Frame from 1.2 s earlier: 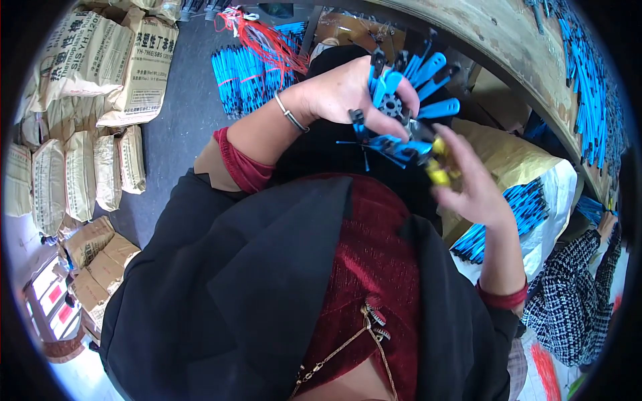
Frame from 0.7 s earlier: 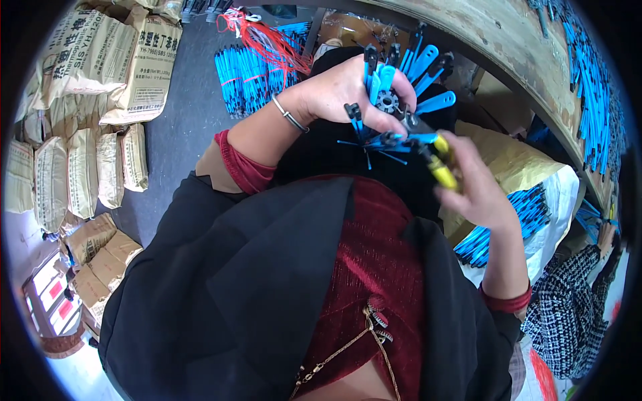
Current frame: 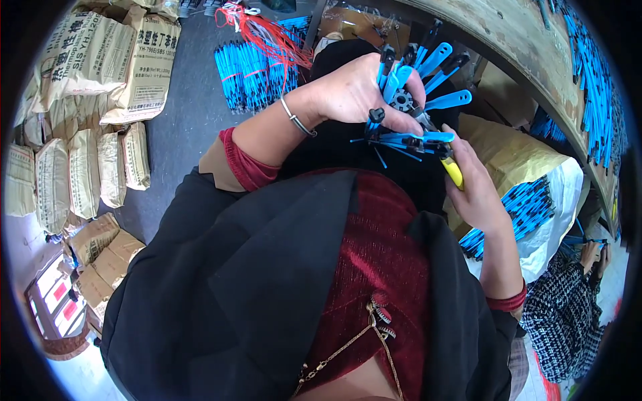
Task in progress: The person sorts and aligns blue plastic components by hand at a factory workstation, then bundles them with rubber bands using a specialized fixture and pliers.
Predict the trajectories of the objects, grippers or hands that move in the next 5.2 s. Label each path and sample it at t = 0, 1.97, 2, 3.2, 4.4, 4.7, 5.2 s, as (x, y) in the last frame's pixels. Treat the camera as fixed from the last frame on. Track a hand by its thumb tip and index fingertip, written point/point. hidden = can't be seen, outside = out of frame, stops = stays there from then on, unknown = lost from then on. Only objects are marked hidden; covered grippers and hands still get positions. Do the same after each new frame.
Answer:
assembled blue umbrella frame with grey hub: (403, 103) outside outside outside stops
yellow-handled pliers: (441, 152) (541, 46) (545, 47) (528, 18) stops
bunch of blue ribs with black tips: hidden hidden hidden hidden (539, 27) (547, 14) (502, 33)
right hand: (439, 179)/(445, 129) (544, 73)/(558, 54) (544, 71)/(557, 52) (580, 63)/(584, 69) (549, 35)/(540, 41) (577, 45)/(581, 46) unknown

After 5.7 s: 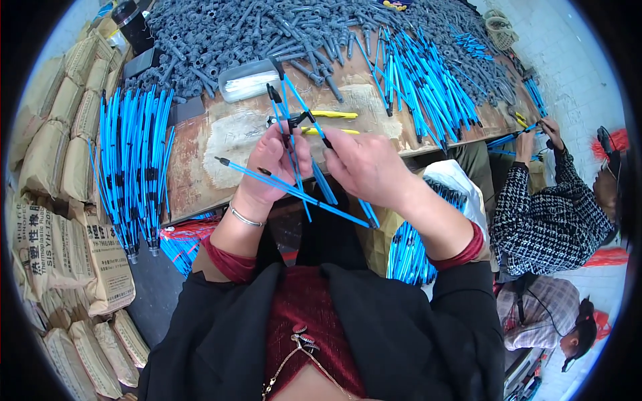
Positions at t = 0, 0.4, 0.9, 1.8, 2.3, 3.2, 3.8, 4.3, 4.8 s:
bunch of blue ribs with black tips: (299, 155) (293, 156) (284, 158) (288, 154) (285, 157) (285, 156) (280, 153) (251, 178) (265, 185)
left hand: (280, 140)/(293, 124) (287, 146)/(289, 127) (267, 152)/(277, 146) (271, 138)/(278, 126) (275, 153)/(286, 150) (262, 132)/(273, 126) (263, 132)/(269, 119) (210, 146)/(223, 149) (220, 148)/(231, 152)
right hand: (327, 160)/(325, 145) (398, 97)/(403, 93) (425, 95)/(431, 95) (340, 128)/(343, 121) (389, 60)/(399, 62) (335, 145)/(335, 144) (337, 123)/(335, 123) (392, 74)/(391, 71) (395, 71)/(397, 72)

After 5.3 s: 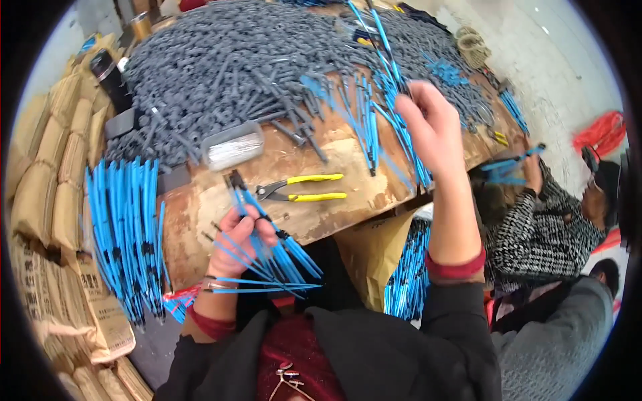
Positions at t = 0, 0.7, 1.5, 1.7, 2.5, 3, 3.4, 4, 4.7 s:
bunch of blue ribs with black tips: (266, 234) (271, 240) (265, 244) (269, 241) (270, 239) (278, 234) (272, 246) (261, 252) (258, 248)
left hand: (248, 221)/(255, 214) (251, 229)/(257, 215) (221, 217)/(231, 214) (228, 216)/(236, 210) (240, 216)/(249, 212) (260, 220)/(265, 211) (255, 242)/(260, 231) (248, 240)/(254, 228) (245, 245)/(253, 236)
right hand: (396, 107)/(400, 100) (291, 258)/(297, 246) (366, 114)/(364, 109) (364, 109)/(366, 103) (382, 71)/(388, 77) (288, 248)/(295, 245) (362, 142)/(363, 135) (372, 173)/(381, 174) (347, 137)/(353, 129)

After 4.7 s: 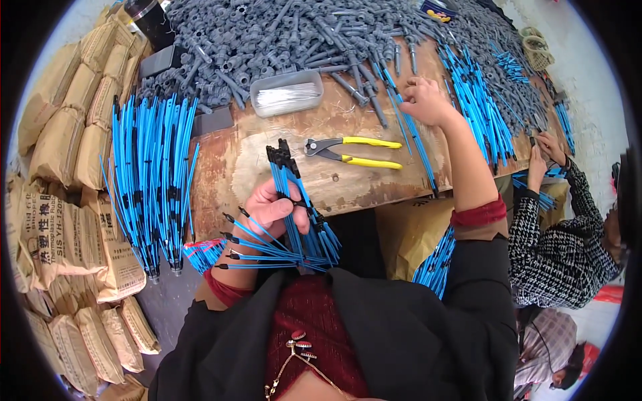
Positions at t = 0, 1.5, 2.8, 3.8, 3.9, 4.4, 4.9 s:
bunch of blue ribs with black tips: (298, 207) (293, 241) (298, 246) (281, 227) (278, 226) (275, 222) (280, 224)
left hand: (283, 202)/(294, 192) (302, 243)/(303, 227) (305, 233)/(310, 219) (292, 224)/(298, 215) (287, 220)/(294, 212) (286, 217)/(293, 207) (293, 217)/(300, 208)
right hand: (404, 102)/(411, 95) (326, 239)/(320, 228) (299, 335)/(270, 312) (297, 84)/(297, 73) (295, 82)/(294, 76) (296, 72)/(298, 70) (267, 183)/(265, 177)

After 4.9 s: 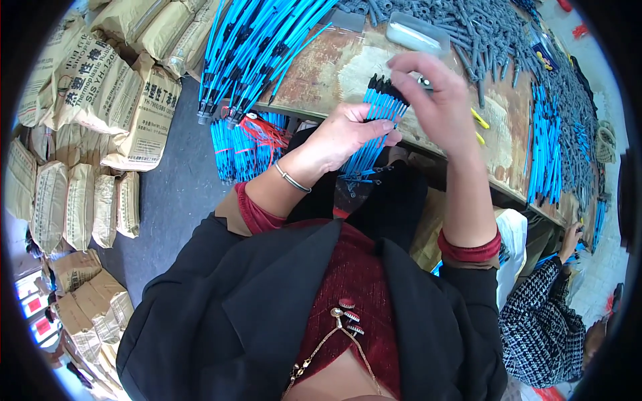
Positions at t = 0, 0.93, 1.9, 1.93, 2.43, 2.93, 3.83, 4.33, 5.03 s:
thin metal wire: hidden (427, 114) (417, 109) (417, 109) (411, 106) (408, 101) (403, 100) (404, 99) (389, 131)
right hand: (403, 71)/(402, 67) (435, 127)/(430, 110) unknown

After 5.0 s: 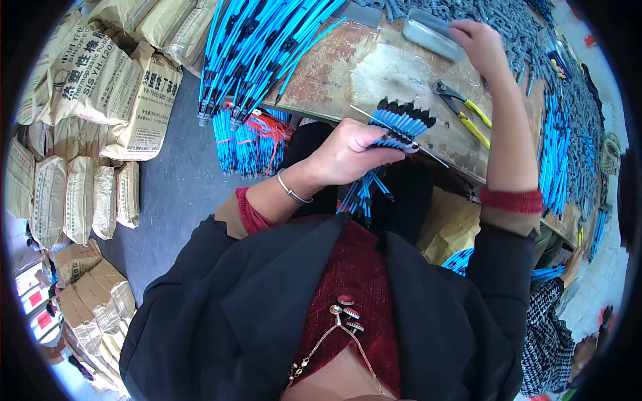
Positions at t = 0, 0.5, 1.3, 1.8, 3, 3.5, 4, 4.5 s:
bunch of blue ribs with black tips: (389, 143) (385, 138) (388, 130) (388, 128) (388, 133) (385, 146) (385, 143) (385, 135)
thin metal wire: (401, 137) (413, 111) (412, 90) (413, 87) hidden hidden hidden hidden
thin metal wire: hidden hidden hidden hidden hidden (434, 148) (406, 134) hidden
left hand: (392, 155)/(405, 149) (403, 150)/(410, 141) (404, 136)/(412, 127) (403, 135)/(412, 126) (399, 148)/(410, 140) (396, 157)/(409, 151) (397, 155)/(409, 148) (394, 150)/(404, 145)
right hand: (452, 30)/(450, 22) (438, 31)/(441, 29) (454, 105)/(448, 104) (474, 103)/(467, 100) (480, 118)/(471, 114) (461, 153)/(462, 138) (457, 153)/(458, 138) (368, 218)/(363, 218)

